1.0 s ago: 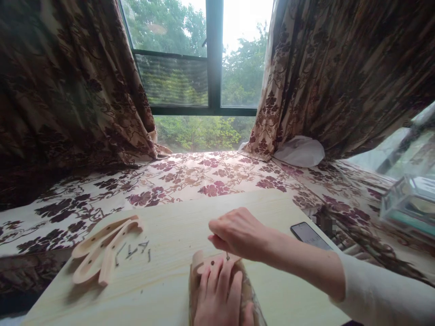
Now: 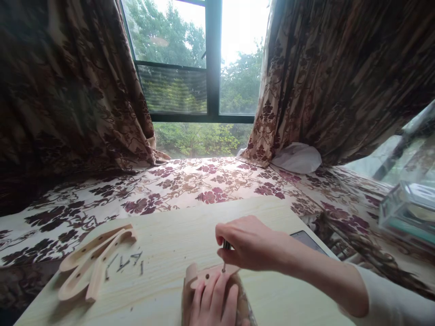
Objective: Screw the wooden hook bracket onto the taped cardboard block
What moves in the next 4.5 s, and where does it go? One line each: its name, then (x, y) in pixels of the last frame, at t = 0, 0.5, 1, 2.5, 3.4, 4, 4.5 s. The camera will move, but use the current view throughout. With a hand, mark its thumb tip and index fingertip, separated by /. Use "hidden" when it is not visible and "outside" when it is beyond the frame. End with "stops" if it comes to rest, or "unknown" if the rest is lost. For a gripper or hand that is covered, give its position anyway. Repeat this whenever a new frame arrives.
black-handled screwdriver: (226, 248) (229, 250) (223, 260) (223, 253) (227, 256) (224, 259) (223, 255)
right hand: (222, 250)/(224, 247) (223, 247)/(228, 247) (222, 254)/(227, 259) (219, 253)/(226, 256) (227, 254)/(228, 259) (223, 252)/(227, 257) (225, 254)/(223, 259)

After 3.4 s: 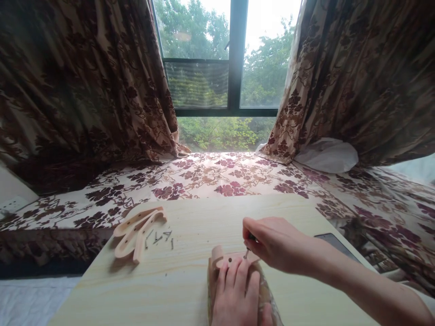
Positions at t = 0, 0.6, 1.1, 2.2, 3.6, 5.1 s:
right hand: (251, 241)/(251, 245) (247, 238)/(250, 243) (248, 240)/(247, 244) (248, 239)/(247, 239) (240, 230)/(245, 235) (245, 235)/(248, 239)

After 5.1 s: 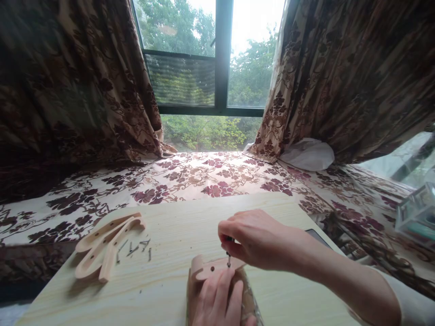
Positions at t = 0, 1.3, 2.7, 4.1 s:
right hand: (227, 243)/(231, 246) (235, 248)/(234, 252) (229, 243)/(234, 246) (233, 249)/(234, 253)

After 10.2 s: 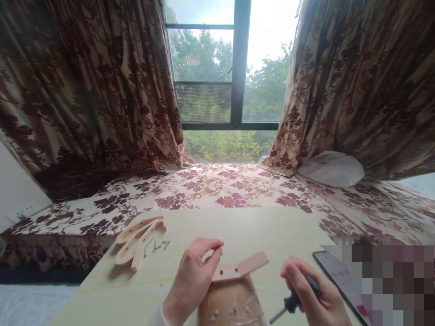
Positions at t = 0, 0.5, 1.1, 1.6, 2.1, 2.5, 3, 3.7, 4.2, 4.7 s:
black-handled screwdriver: (294, 301) (280, 288) (271, 276) (247, 271) (245, 270) (242, 270) (241, 269) (237, 261) (223, 247) (221, 246)
small metal screw: (221, 251) hidden hidden hidden hidden (221, 271) (219, 271) stops
left hand: (220, 250)/(225, 249) (221, 260)/(228, 269) (217, 266)/(223, 275) (219, 267)/(222, 277) (218, 268)/(224, 276) (214, 270)/(224, 253) (225, 321)/(224, 283) (234, 305)/(225, 271) (228, 304)/(223, 271) (226, 304)/(224, 270)
right hand: (288, 263)/(282, 281) (280, 263)/(284, 290) (268, 261)/(273, 281) (241, 267)/(243, 278) (239, 264)/(242, 276) (237, 264)/(240, 277) (239, 260)/(243, 276) (231, 257)/(237, 267) (213, 242)/(223, 250) (212, 243)/(220, 250)

